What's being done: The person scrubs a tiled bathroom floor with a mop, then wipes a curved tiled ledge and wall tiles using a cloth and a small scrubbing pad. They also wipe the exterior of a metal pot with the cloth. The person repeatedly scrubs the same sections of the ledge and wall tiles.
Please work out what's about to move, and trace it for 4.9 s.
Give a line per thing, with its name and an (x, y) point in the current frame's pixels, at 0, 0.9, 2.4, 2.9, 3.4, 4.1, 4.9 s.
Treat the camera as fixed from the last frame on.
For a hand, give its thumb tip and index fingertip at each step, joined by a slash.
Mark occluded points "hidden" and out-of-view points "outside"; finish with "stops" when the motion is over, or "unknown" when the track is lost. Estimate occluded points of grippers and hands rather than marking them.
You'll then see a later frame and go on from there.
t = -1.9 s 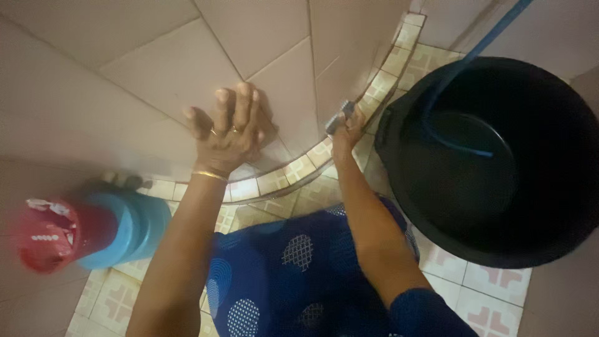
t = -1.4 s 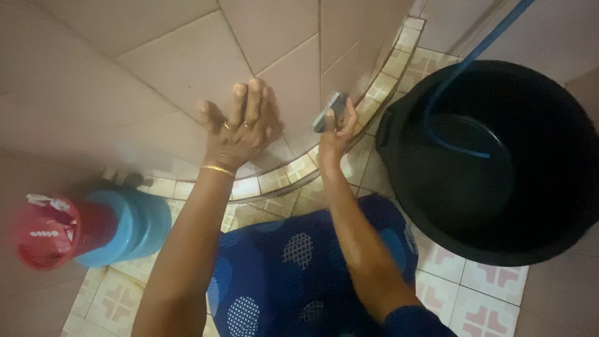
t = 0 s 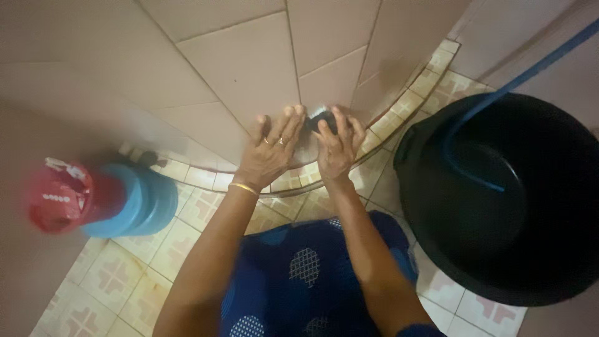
small dark scrub brush: (324, 120) (287, 129) (201, 144) (189, 155) (172, 135) (226, 169) (234, 177)
left hand: (296, 143)/(302, 113) (248, 146)/(243, 123) (213, 180)/(208, 157) (210, 188)/(212, 174) (186, 187)/(175, 155) (231, 209)/(217, 185) (227, 211)/(214, 192)
right hand: (314, 128)/(320, 120) (279, 139)/(271, 138) (198, 154)/(180, 152) (192, 171)/(170, 160) (178, 145)/(156, 141) (229, 179)/(210, 170) (231, 195)/(223, 177)

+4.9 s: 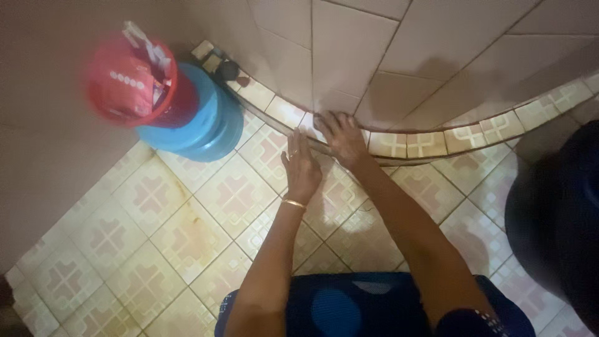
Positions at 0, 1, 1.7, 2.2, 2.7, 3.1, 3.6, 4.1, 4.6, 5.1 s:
small dark scrub brush: (329, 122) (274, 104) (282, 107) (330, 135) (329, 130) (376, 143) (381, 146) (411, 147) (454, 139) (454, 143)
left hand: (309, 161)/(302, 133) (297, 157)/(273, 131) (296, 151)/(275, 125) (307, 160)/(303, 129) (320, 158)/(313, 131) (343, 174)/(350, 146) (347, 175)/(352, 150) (365, 179)/(377, 157) (370, 177)/(381, 158) (397, 172)/(402, 151)
right hand: (318, 143)/(318, 117) (271, 138)/(270, 99) (277, 130)/(277, 104) (334, 145)/(325, 128) (321, 148)/(322, 123) (378, 157)/(372, 139) (383, 162)/(380, 142) (409, 156)/(413, 143) (452, 145)/(461, 134) (448, 154)/(457, 138)

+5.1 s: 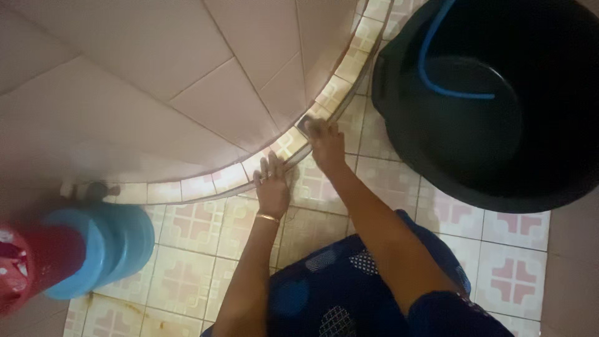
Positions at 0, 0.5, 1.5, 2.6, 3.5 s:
small dark scrub brush: (310, 126) (337, 86) (352, 60) (325, 55) (336, 11)
left hand: (286, 177)/(277, 158) (284, 176)/(279, 153) (286, 180)/(282, 165) (236, 122)/(247, 92) (260, 113)/(260, 101)
right hand: (313, 137)/(308, 122) (334, 90)/(338, 85) (350, 57)/(360, 56) (314, 69)/(333, 48) (328, 27)/outside

